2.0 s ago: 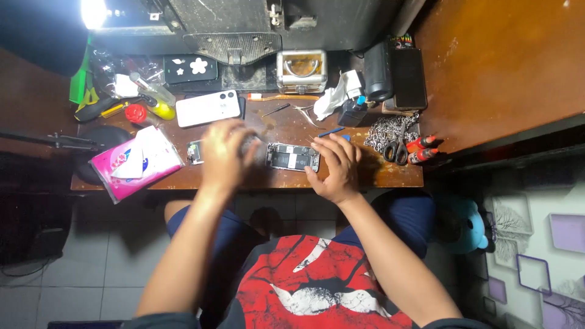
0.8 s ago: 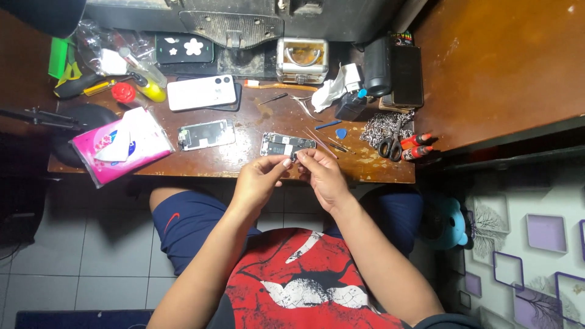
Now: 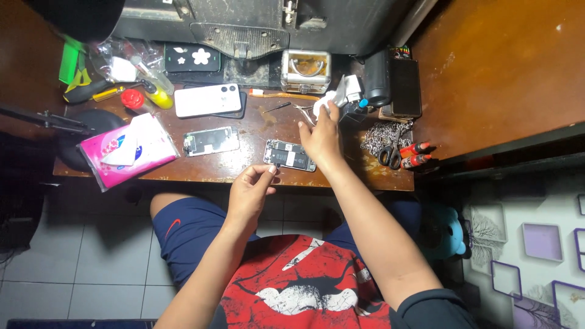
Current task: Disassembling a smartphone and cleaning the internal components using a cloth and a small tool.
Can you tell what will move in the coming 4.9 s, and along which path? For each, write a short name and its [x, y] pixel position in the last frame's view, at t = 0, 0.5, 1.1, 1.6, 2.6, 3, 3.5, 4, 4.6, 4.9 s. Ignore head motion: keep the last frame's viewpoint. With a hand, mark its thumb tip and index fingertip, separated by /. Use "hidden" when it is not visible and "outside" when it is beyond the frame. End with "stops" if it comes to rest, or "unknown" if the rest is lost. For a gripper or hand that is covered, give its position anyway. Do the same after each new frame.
crumpled white tissue: [328, 102] [316, 130] [323, 174] [326, 170] [332, 182] [322, 183] [320, 182] stops
tiny dark phone component: [277, 168] [285, 166] [302, 167] [308, 170] [317, 174] stops
left hand: [275, 168]/[276, 168] [282, 165]/[284, 165] [299, 167]/[301, 168] [305, 171]/[307, 171] [317, 176]/[317, 173] [314, 176]/[314, 175] [311, 177]/[313, 175] stops
right hand: [300, 125]/[321, 108] [313, 147]/[320, 137] [332, 172]/[329, 164] [331, 173]/[332, 168] [324, 176]/[323, 174] [325, 177]/[320, 177] stops

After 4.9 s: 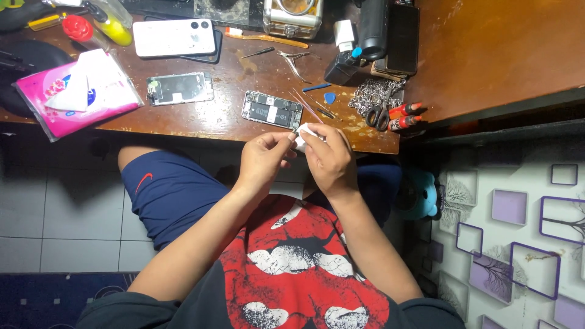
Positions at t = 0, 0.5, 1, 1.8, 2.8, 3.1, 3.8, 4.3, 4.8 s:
crumpled white tissue: [304, 136] [305, 137] [305, 137] [303, 139] [305, 160] [304, 160] [307, 158] [300, 157] [299, 138]
tiny dark phone component: [296, 133] [295, 135] [295, 135] [293, 141] hidden hidden hidden hidden [280, 136]
left hand: [293, 137]/[296, 136] [293, 139]/[296, 138] [293, 138]/[296, 138] [295, 143]/[296, 143] [293, 145]/[296, 140] [295, 143]/[296, 137] [295, 148]/[295, 145] [290, 145]/[290, 144] [274, 137]/[276, 136]
right hand: [310, 135]/[302, 131] [308, 140]/[300, 136] [312, 140]/[302, 136] [308, 145]/[299, 141] [305, 144]/[311, 135] [306, 142]/[312, 137] [302, 145]/[309, 139] [293, 142]/[300, 137] [304, 128]/[307, 120]

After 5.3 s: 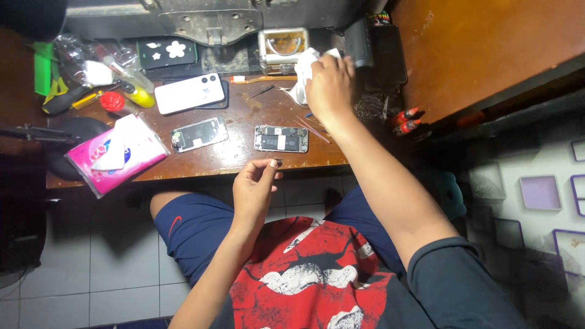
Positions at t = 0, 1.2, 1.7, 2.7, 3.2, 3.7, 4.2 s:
opened smartphone body with exposed battery: [282, 139] [282, 139] [282, 139] [282, 139] [284, 138] [283, 138] [299, 142]
crumpled white tissue: [308, 73] [319, 76] stops
tiny dark phone component: [279, 163] [278, 162] [303, 156] [300, 156] [316, 143] [324, 141] [319, 139]
left hand: [275, 163]/[276, 163] [276, 162]/[276, 161] [297, 156]/[301, 159] [299, 155]/[302, 162] [276, 157]/[271, 121] [277, 157]/[274, 128] [289, 151]/[279, 130]
right hand: [308, 80]/[313, 65] [299, 104]/[305, 85] [303, 164]/[309, 154] [300, 160]/[303, 157] [320, 146]/[320, 139] [326, 147]/[327, 137] [317, 142]/[318, 131]

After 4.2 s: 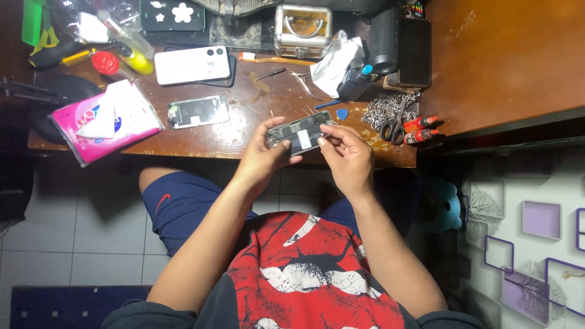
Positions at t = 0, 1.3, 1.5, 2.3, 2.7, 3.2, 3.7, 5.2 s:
opened smartphone body with exposed battery: [301, 135] [322, 137] [321, 137] [325, 149] [322, 155] [326, 157] [321, 159] [308, 198]
tiny dark phone component: [323, 136] [287, 153] [286, 151] hidden hidden hidden hidden hidden
left hand: [289, 144]/[281, 119] [291, 164]/[298, 131] [290, 161]/[297, 130] [288, 149]/[301, 136] [289, 154]/[301, 139] [291, 154]/[305, 141] [298, 153]/[298, 133] [306, 170]/[311, 159]
right hand: [320, 140]/[322, 127] [294, 153]/[292, 152] [294, 154]/[291, 152] [333, 141]/[372, 118] [341, 148]/[354, 126] [345, 153]/[360, 133] [340, 163]/[357, 163] [322, 182]/[316, 166]

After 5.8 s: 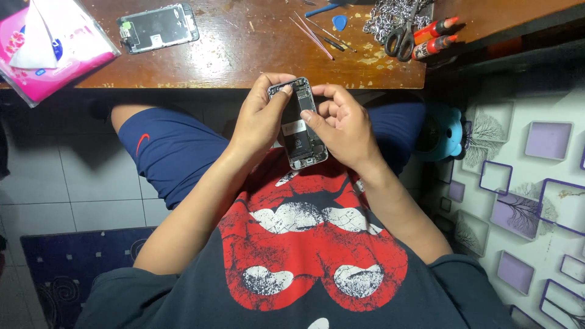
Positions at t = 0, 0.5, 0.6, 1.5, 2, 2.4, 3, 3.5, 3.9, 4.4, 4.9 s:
left hand: [285, 89]/[294, 77] [291, 82]/[295, 77] [291, 81]/[294, 75] [298, 80]/[299, 75] [300, 94]/[300, 71] [300, 89]/[303, 71] [306, 97]/[306, 77] [301, 91]/[300, 77] [298, 92]/[296, 70] [300, 92]/[293, 67] [313, 78]/[307, 69]

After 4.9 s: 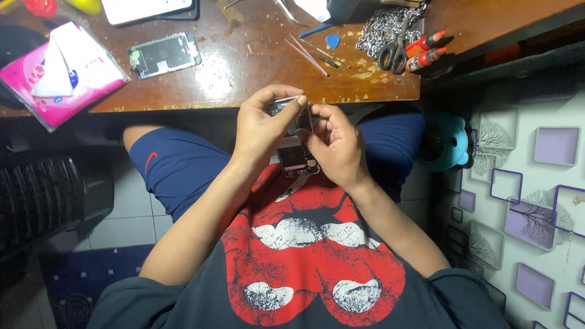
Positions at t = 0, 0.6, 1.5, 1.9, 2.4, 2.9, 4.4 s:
opened smartphone body with exposed battery: [294, 137] [297, 134] [298, 132] [285, 95] [285, 76] stops
left hand: [306, 97]/[301, 89] [308, 96]/[306, 90] [302, 101]/[297, 90] [274, 75]/[260, 57] [272, 90]/[265, 60] [273, 93]/[267, 59] [159, 1]/[160, 3]
right hand: [300, 132]/[310, 110] [306, 130]/[313, 109] [306, 126]/[310, 105] [290, 121]/[297, 77] [285, 96]/[291, 64] [284, 98]/[291, 69] [287, 98]/[292, 70]

